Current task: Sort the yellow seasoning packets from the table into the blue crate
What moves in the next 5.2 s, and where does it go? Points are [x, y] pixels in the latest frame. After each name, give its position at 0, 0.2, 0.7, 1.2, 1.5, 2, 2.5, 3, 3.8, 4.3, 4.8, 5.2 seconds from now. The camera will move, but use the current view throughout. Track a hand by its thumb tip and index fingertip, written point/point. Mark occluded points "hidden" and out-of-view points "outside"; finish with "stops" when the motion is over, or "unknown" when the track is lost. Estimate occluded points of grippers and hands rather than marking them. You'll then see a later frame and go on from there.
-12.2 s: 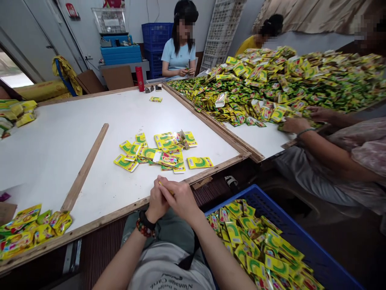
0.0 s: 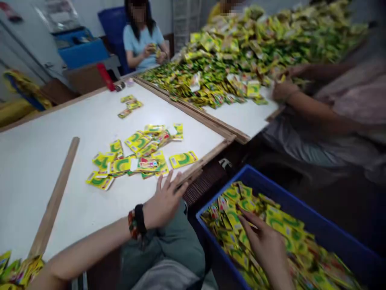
yellow seasoning packet: hidden hidden [160, 146] [140, 204] [137, 201] [127, 202] [131, 202] hidden hidden hidden hidden hidden
yellow seasoning packet: [183, 160] [183, 160] [183, 160] [183, 160] [183, 160] [183, 160] [183, 160] [178, 163] [139, 199] [142, 207] [139, 210] hidden
left hand: [173, 198]/[186, 182] [160, 223]/[168, 198] [127, 221]/[127, 200] [141, 212]/[125, 195] [149, 204]/[136, 196] [147, 207]/[127, 194] [145, 210]/[135, 196] [138, 206]/[143, 204] [147, 205]/[128, 193] [154, 206]/[141, 197] [149, 208]/[138, 200] [157, 207]/[148, 196]

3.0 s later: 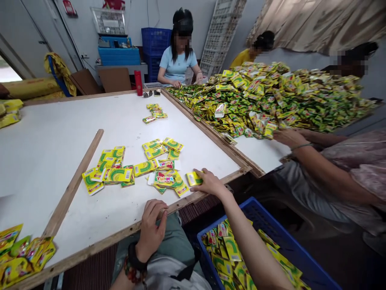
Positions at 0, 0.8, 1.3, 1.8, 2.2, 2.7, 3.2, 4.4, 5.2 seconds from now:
yellow seasoning packet: [195, 178] [166, 203] [165, 211] [162, 212] hidden hidden hidden hidden hidden
yellow seasoning packet: hidden [227, 142] [227, 142] [227, 142] [227, 142] [179, 191] [161, 202] hidden hidden
yellow seasoning packet: [119, 175] [119, 175] [119, 175] [119, 175] [119, 175] [119, 175] [119, 175] [128, 179] [153, 208]
left hand: [165, 209]/[170, 208] [169, 210]/[158, 194] [174, 213]/[163, 201] [170, 213]/[161, 203] [180, 215]/[173, 202] [180, 209]/[162, 186] [170, 211]/[158, 197] [124, 188]/[126, 177] [163, 210]/[150, 201]
right hand: [194, 186]/[195, 170] [170, 197]/[168, 200] [162, 208]/[156, 199] [157, 213]/[151, 200] [221, 182]/[223, 179] [192, 182]/[185, 178] [158, 211]/[153, 197] [174, 215]/[166, 200] [153, 207]/[146, 198]

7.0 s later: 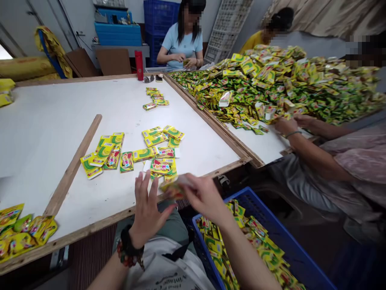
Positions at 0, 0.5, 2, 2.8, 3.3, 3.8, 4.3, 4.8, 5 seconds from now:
yellow seasoning packet: [174, 188] [160, 192] [161, 196] [159, 194] hidden hidden hidden hidden hidden
yellow seasoning packet: [127, 161] [127, 161] [127, 161] [127, 161] [125, 163] [133, 187] [153, 198] [151, 198] [146, 193]
left hand: [171, 201]/[158, 179] [164, 199]/[154, 186] [168, 203]/[160, 180] [166, 204]/[160, 184] [136, 164]/[128, 153] [141, 187]/[124, 170] [163, 199]/[153, 183] [162, 197]/[152, 187] [160, 200]/[152, 188]
right hand: [184, 179]/[180, 181] [158, 191]/[154, 180] [159, 186]/[156, 181] [157, 202]/[151, 186] [173, 191]/[169, 180] [148, 180]/[146, 171] [148, 197]/[142, 188] [145, 194]/[139, 185] [144, 201]/[136, 186]

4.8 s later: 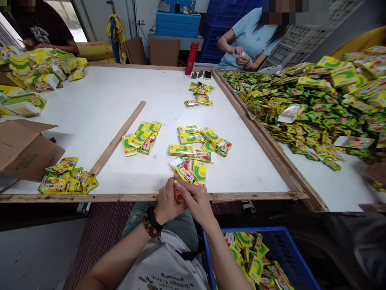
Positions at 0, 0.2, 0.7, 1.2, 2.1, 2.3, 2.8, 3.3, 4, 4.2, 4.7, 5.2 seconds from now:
yellow seasoning packet: [130, 145] [130, 145] [129, 142] [171, 179] [179, 187] [174, 185] hidden hidden hidden hidden hidden hidden
yellow seasoning packet: hidden hidden hidden [144, 140] [144, 140] [144, 140] [143, 140] [174, 185] [178, 187] [177, 185] [181, 199] hidden
left hand: [187, 195]/[179, 181] [184, 197]/[179, 182] [124, 152]/[128, 149] [174, 185]/[165, 166] [186, 193]/[178, 173] [183, 191]/[178, 174] [143, 144]/[148, 141] [172, 180]/[167, 169] [187, 194]/[180, 175] [186, 193]/[179, 178] [183, 195]/[182, 180] [154, 157]/[147, 146]
right hand: [176, 186]/[171, 175] [174, 193]/[168, 176] [211, 209]/[205, 197] [173, 183]/[172, 167] [179, 181]/[174, 173] [171, 189]/[167, 175] [210, 201]/[207, 190] [180, 185]/[173, 181] [177, 194]/[171, 177] [175, 184]/[169, 174] [194, 197]/[186, 184] [195, 203]/[190, 194]

